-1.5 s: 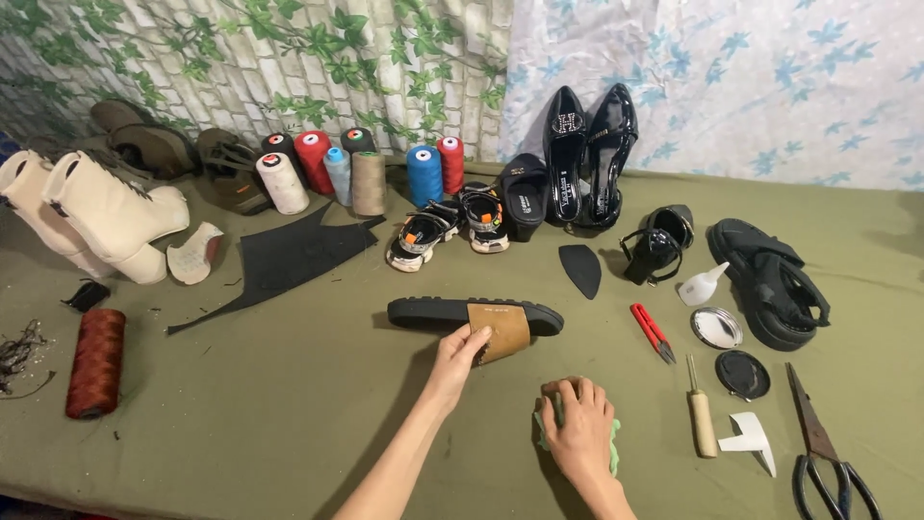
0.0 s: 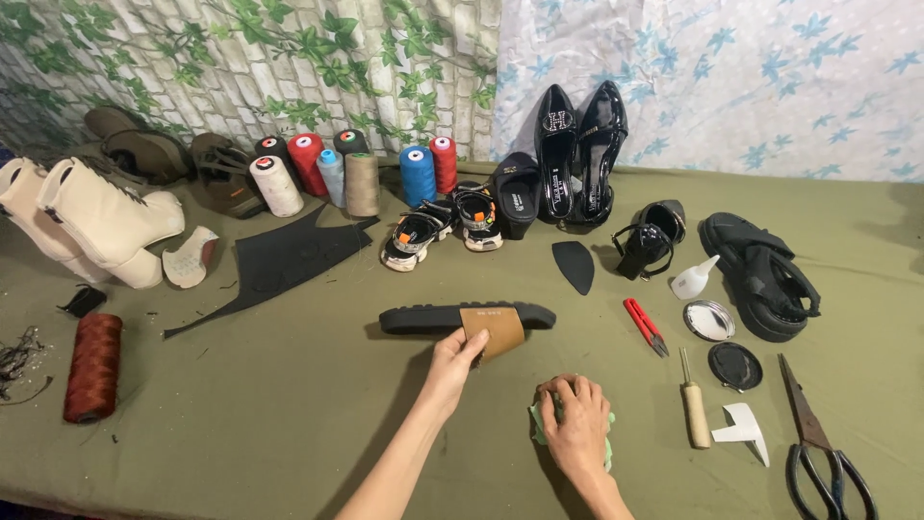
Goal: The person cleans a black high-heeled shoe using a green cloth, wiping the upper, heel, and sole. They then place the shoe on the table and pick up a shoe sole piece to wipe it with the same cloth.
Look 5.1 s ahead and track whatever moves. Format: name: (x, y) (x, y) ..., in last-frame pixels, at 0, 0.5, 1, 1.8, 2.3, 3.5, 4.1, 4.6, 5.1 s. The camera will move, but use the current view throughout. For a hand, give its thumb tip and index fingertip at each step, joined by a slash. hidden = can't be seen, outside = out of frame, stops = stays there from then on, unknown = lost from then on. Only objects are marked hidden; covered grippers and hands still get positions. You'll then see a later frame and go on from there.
black slide sandal with tan strap: (469, 324) (462, 314) (471, 322) (475, 329) (474, 329) (446, 295) (473, 325) stops
left hand: (485, 333)/(492, 334) (491, 311)/(495, 322) (506, 329)/(499, 348) (512, 340)/(488, 365) (506, 336)/(485, 362) (484, 307)/(481, 285) (511, 356)/(501, 358) (508, 366)/(505, 350) (504, 376)/(505, 361)
right hand: (546, 397)/(542, 394) (546, 396)/(544, 395) (545, 396)/(545, 394) (544, 396)/(544, 394) (544, 396)/(544, 393) (544, 395)/(543, 392) (545, 397)/(543, 395) (512, 347)/(527, 327) (510, 354)/(529, 335)

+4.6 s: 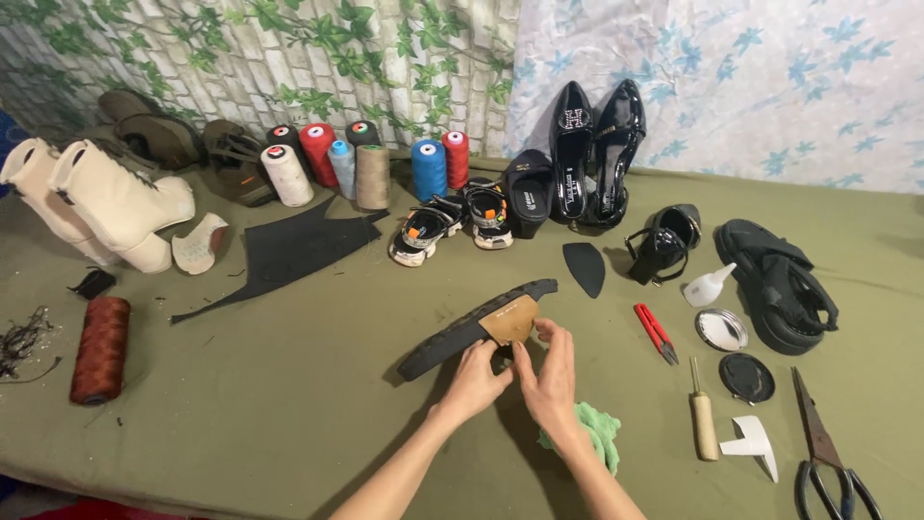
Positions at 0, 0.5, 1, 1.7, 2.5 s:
left hand: (514, 366)/(512, 350) (510, 376)/(511, 362) (493, 426)/(493, 390) (126, 362)/(61, 367) (93, 383)/(83, 387)

